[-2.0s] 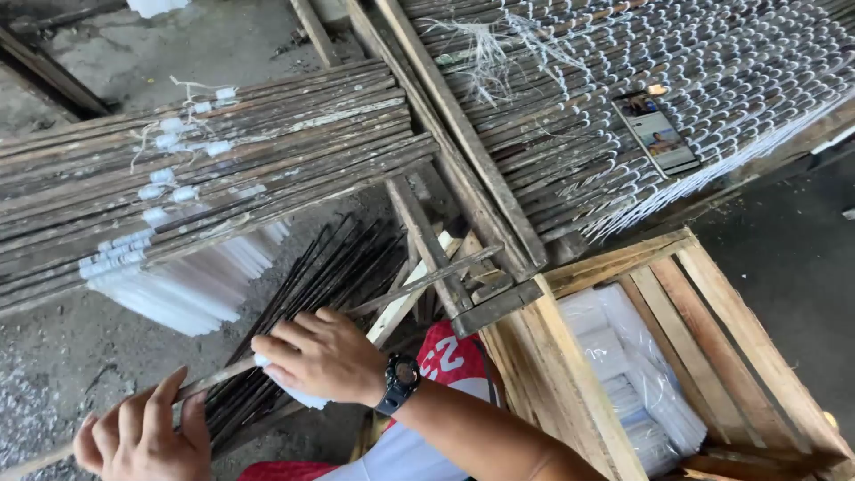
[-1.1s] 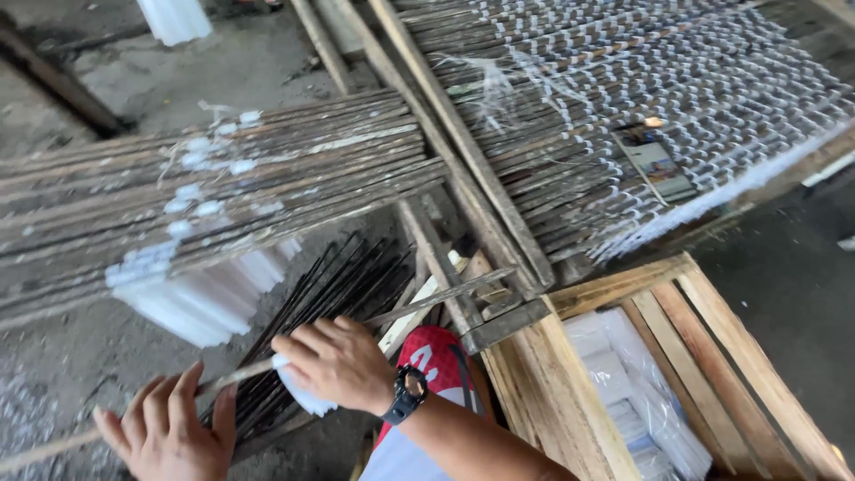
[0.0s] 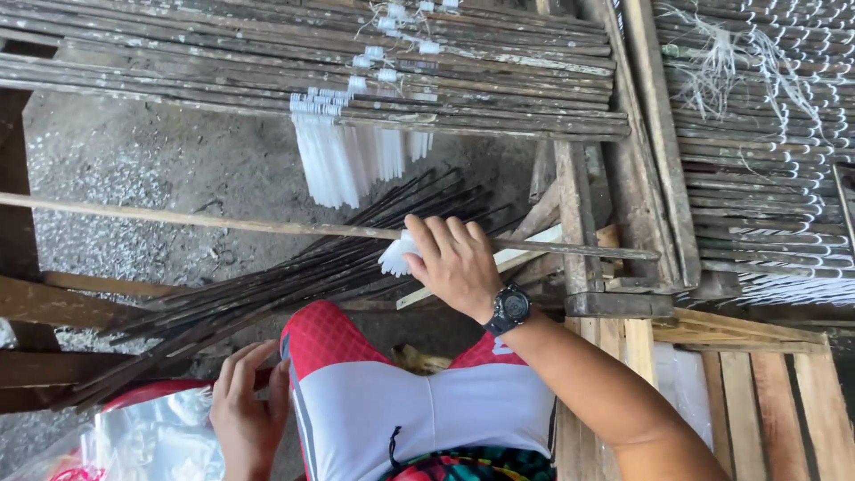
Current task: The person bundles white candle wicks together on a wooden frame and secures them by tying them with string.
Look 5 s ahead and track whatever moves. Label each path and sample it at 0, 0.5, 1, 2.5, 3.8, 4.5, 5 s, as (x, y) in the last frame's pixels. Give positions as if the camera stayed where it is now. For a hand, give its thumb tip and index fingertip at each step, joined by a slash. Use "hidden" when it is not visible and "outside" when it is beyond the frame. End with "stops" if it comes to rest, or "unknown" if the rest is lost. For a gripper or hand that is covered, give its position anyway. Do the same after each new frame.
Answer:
wooden rod with a bundle of white candles: (409, 240) (403, 246) (394, 243) (420, 202) (434, 191) (419, 223) (412, 221)
left hand: (282, 362)/(276, 347) (219, 409)/(201, 404) (229, 448)/(210, 442) (334, 242)/(300, 217) (423, 193)/(409, 177) (414, 213)/(399, 202) (405, 213)/(394, 199)
right hand: (403, 247)/(410, 217) (399, 245)/(407, 222) (393, 247)/(397, 221) (436, 175)/(449, 119) (463, 173)/(483, 112) (761, 140)/(757, 145) (827, 119)/(815, 123)

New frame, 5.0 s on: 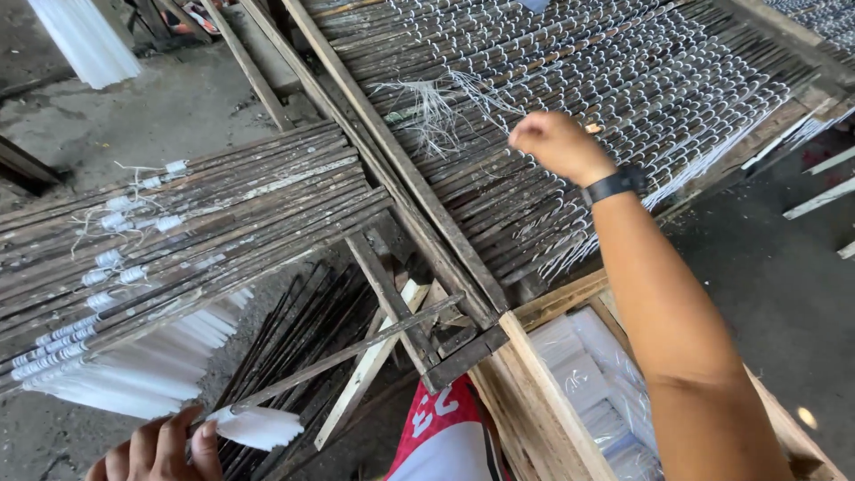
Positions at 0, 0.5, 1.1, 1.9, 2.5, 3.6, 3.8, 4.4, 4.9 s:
wooden rod with a bundle of white candles: (224, 417) (221, 429) (226, 430) (193, 466) (193, 466) (198, 456) (222, 465) (219, 473) (223, 466)
short piece of white string: (512, 134) (511, 125) (508, 127) (382, 406) (334, 433) outside outside outside outside
left hand: (207, 419)/(195, 405) (211, 429)/(197, 417) (211, 429)/(195, 418) (377, 415)/(380, 413) (329, 460)/(341, 477) (95, 445)/(94, 451) (127, 455)/(126, 462) stops
right hand: (509, 139)/(508, 142) (511, 122)/(510, 125) (525, 115)/(514, 117) (393, 428)/(391, 416) (365, 476)/(359, 465) (190, 452)/(183, 444) (215, 456)/(217, 451) (211, 468)/(251, 451) (234, 448)/(248, 447)

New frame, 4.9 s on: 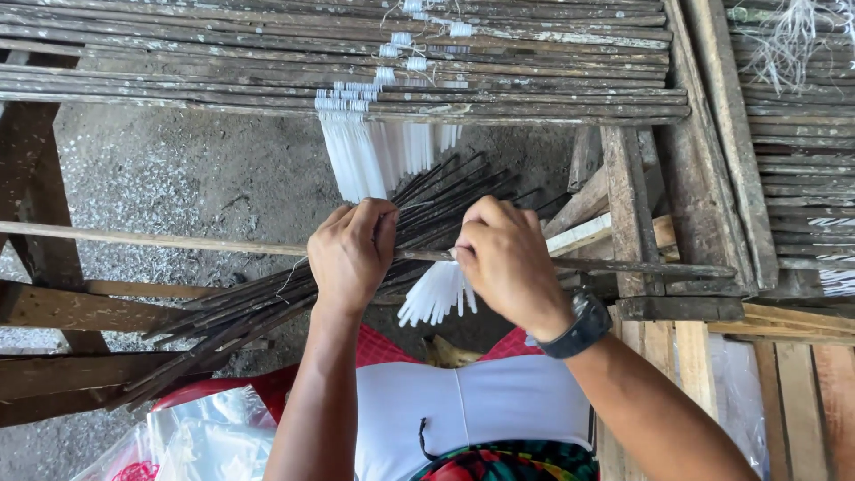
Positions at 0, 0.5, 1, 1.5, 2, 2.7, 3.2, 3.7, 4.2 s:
short piece of white string: (374, 218) (388, 216) (423, 259) (430, 256) (430, 252) (445, 252) (466, 252) (473, 253) (487, 251)
left hand: (393, 210)/(388, 218) (389, 214)/(387, 224) (409, 257)/(408, 256) (415, 256)/(410, 256) (416, 258)/(410, 260) (436, 255)/(430, 257) (440, 266)/(437, 243) (354, 278)/(346, 274) (472, 256)/(475, 253)
right hand: (458, 252)/(470, 259) (465, 259)/(473, 264) (465, 249)/(470, 258) (467, 249)/(469, 258) (467, 250)/(470, 260) (466, 248)/(470, 259) (493, 254)/(477, 246) (490, 246)/(489, 251) (495, 244)/(502, 247)

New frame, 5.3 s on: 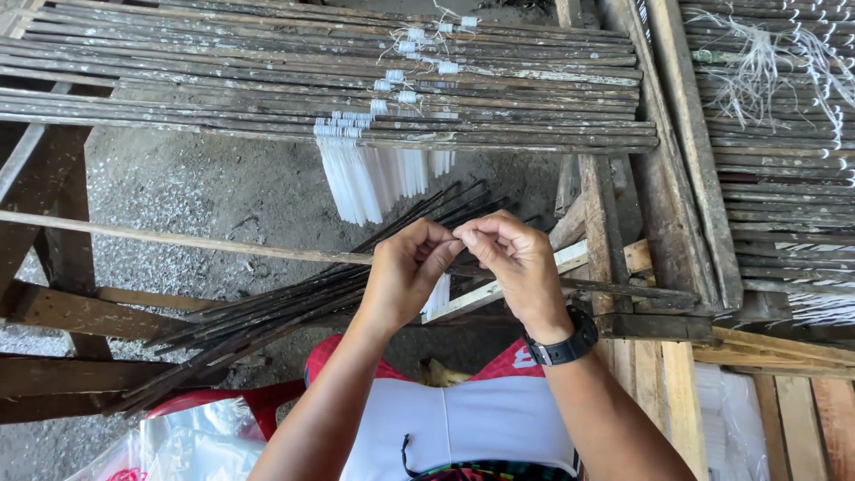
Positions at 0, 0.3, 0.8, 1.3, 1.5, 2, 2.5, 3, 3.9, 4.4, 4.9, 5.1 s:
short piece of white string: (457, 237) (462, 236) (468, 236) (467, 238) (467, 239) (470, 245) (483, 248) (492, 265) (449, 289) (466, 290) (468, 283) (463, 280)
left hand: (459, 247)/(457, 247) (468, 239)/(467, 247) (473, 240)/(469, 253) (466, 238)/(463, 252) (471, 242)/(464, 256) (470, 249)/(470, 259) (484, 260)/(480, 251) (483, 279)/(485, 274) (438, 299)/(441, 303) (465, 286)/(456, 291) (457, 279)/(460, 293) (455, 277)/(458, 294)
right hand: (464, 234)/(461, 233) (471, 232)/(464, 229) (477, 236)/(468, 230) (473, 242)/(465, 228) (476, 241)/(470, 233) (478, 239)/(474, 237) (488, 245)/(489, 246) (501, 261)/(497, 267) (463, 301)/(462, 309) (474, 299)/(472, 303) (476, 281)/(477, 284) (472, 276)/(471, 278)

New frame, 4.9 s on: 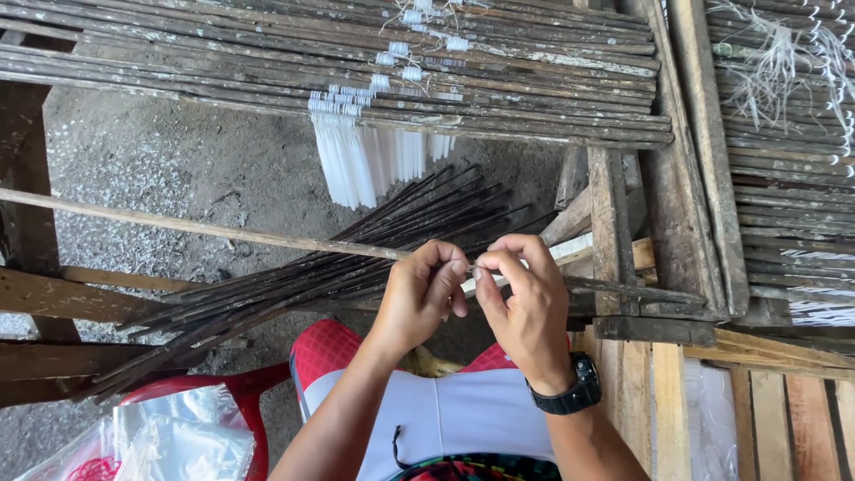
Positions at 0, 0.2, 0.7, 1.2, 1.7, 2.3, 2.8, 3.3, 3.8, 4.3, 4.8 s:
wooden rod with a bundle of white candles: (430, 262) (430, 262) (430, 262) (430, 262) (430, 262) (427, 259) (405, 54) outside outside outside outside
short piece of white string: (472, 267) (466, 265) (465, 264) (472, 261) (477, 259) (429, 255) hidden hidden hidden hidden hidden
left hand: (460, 263)/(463, 277) (458, 261)/(460, 278) (456, 254)/(459, 271) (456, 280)/(469, 252) (447, 255)/(449, 254) (397, 251)/(396, 237) (370, 24)/(356, 19) outside outside outside outside
right hand: (480, 266)/(481, 268) (477, 260)/(476, 262) (467, 269)/(474, 265) (477, 263)/(480, 269) (508, 263)/(507, 274) (537, 269)/(531, 278) (598, 286)/(595, 275) (591, 258)/(580, 269) (545, 287)/(543, 289) (549, 290)/(544, 289) (589, 249)/(580, 256)

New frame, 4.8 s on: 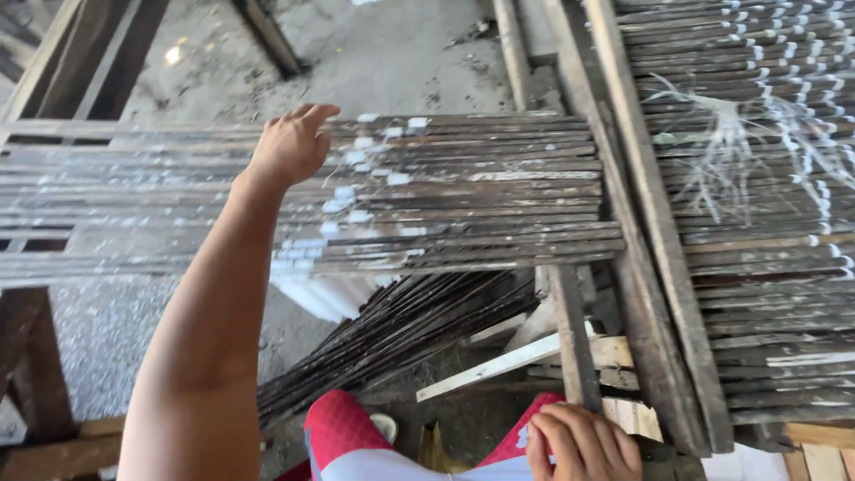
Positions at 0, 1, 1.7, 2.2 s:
bunch of wooden rods with hanging white candles: (298, 257) (295, 280) (283, 306) (294, 303)
left hand: (321, 136)/(334, 110) (299, 312)/(269, 270) (279, 316)/(259, 299) (251, 338)/(264, 311)
right hand: (543, 415)/(537, 418) (531, 440)/(534, 445) (535, 448)/(535, 454) (531, 448)/(531, 453)

